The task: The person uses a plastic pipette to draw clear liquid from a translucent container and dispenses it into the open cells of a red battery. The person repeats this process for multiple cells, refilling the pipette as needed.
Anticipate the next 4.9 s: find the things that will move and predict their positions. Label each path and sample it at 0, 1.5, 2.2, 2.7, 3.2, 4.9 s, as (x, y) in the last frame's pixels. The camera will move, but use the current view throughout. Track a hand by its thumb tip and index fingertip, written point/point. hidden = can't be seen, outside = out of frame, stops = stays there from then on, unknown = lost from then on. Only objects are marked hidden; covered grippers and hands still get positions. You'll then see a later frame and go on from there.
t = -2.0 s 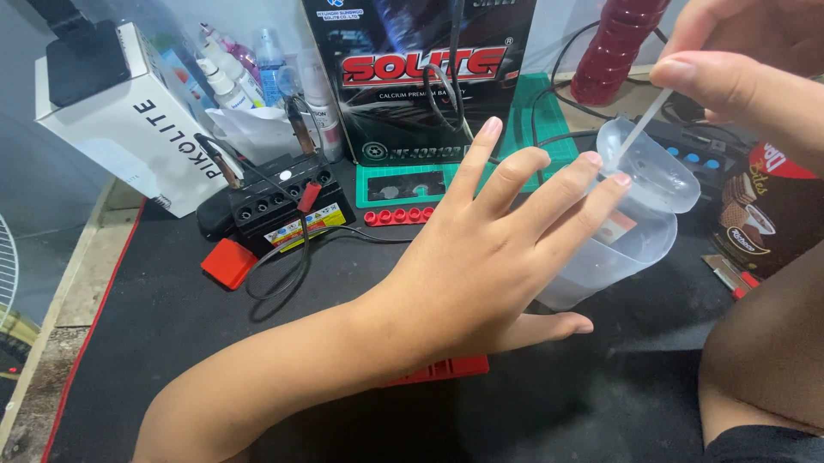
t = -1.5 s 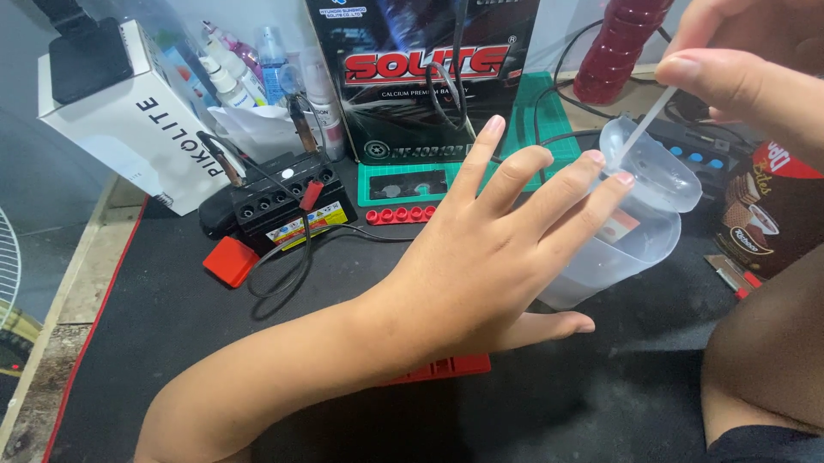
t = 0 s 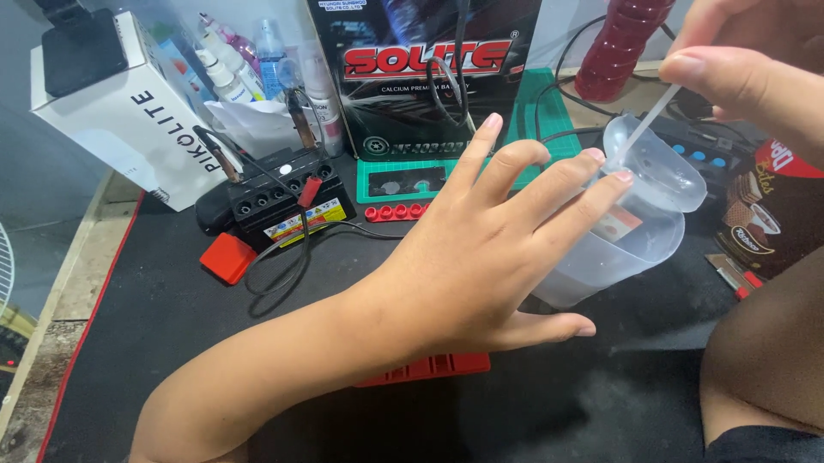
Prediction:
clear plastic syringe pipette: (618, 156) (614, 160) (633, 152) (645, 155) (647, 173) hidden
red battery with open cells: (431, 365) (431, 365) (431, 365) (431, 365) (431, 365) (425, 336)
left hand: (586, 337)/(620, 179) (584, 338)/(621, 185) (566, 343)/(623, 185) (558, 348)/(598, 208) (562, 355)/(588, 219) (379, 406)/(389, 283)
right hand: (668, 62)/(676, 76) (634, 87)/(640, 98) (729, 3)/(720, 30) (736, 110)/(728, 85) (735, 93)/(640, 108) (693, 244)/(718, 274)

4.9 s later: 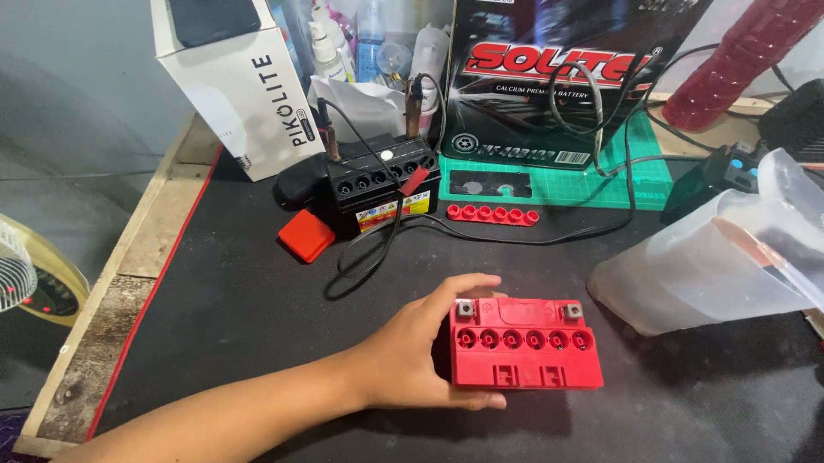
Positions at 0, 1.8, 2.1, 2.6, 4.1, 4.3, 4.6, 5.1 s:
clear plastic syringe pipette: hidden hidden (710, 278) (653, 287) hidden hidden hidden (658, 352)
red battery with open cells: (524, 342) (521, 343) (523, 344) (525, 344) (526, 376) (527, 375) (529, 387) (524, 364)
left hand: (496, 409)/(499, 284) (491, 410)/(496, 289) (492, 411)/(499, 301) (495, 409)/(501, 306) (489, 415)/(504, 321) (490, 415)/(504, 323) (499, 423)/(509, 336) (492, 420)/(502, 311)

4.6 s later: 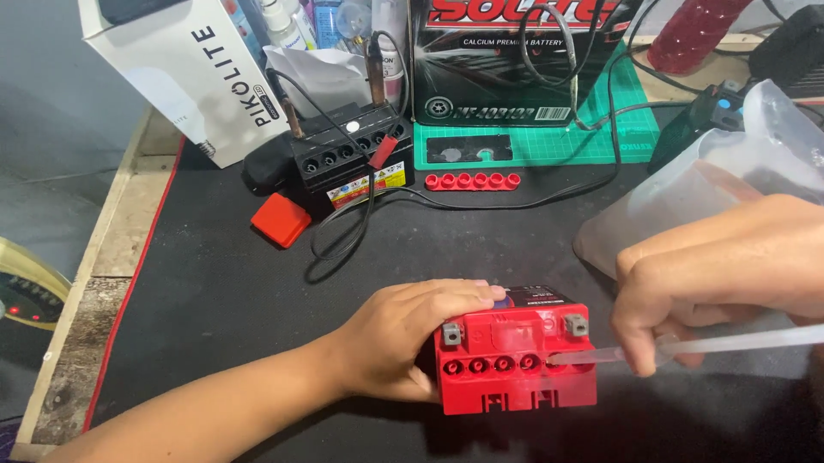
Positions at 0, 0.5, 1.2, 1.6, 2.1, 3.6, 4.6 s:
clear plastic syringe pipette: hidden (631, 311) (588, 266) (582, 276) (582, 280) (556, 299) (545, 301)
red battery with open cells: (515, 354) (509, 332) (507, 315) stops
left hand: (483, 392)/(488, 305) (477, 390)/(481, 279) (477, 378)/(476, 272) stops

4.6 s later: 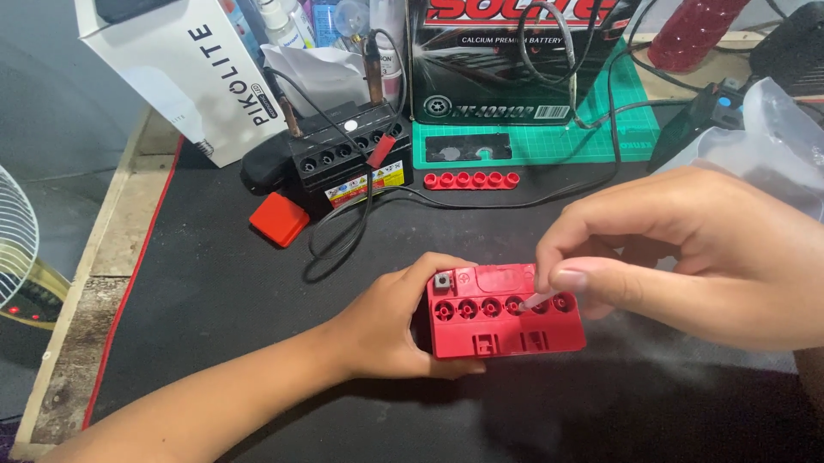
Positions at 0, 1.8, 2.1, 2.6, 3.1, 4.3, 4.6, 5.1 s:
clear plastic syringe pipette: (541, 297) (786, 113) (762, 164) (772, 134) (796, 143) (803, 163) (802, 146) (815, 131)
red battery with open cells: (505, 311) (578, 349) stops
left hand: (474, 376)/(471, 269) (447, 396)/(486, 250) (620, 455)/(678, 272) (802, 386)/outside (761, 347)/outside (735, 316)/(801, 194) (722, 310)/(799, 183) (714, 307)/(807, 161)
right hand: (558, 278)/(555, 301) outside/(823, 22) (769, 110)/(744, 114) (776, 142)/(769, 149) (796, 130)/(760, 104) outside outside outside

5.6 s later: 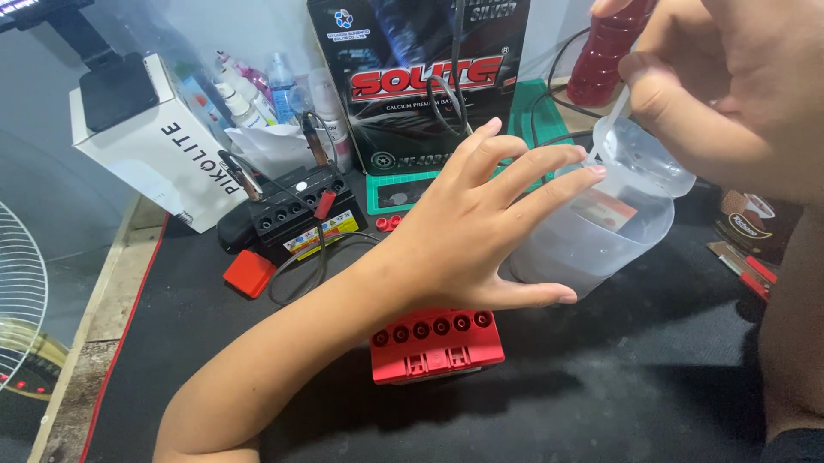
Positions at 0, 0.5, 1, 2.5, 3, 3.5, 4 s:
right hand: (629, 61)/(606, 17) (634, 54)/(610, 6) (632, 55)/(624, 36) (638, 63)/(604, 17) (636, 64)/(595, 26) (617, 65)/(589, 65) (603, 96)/(609, 102)

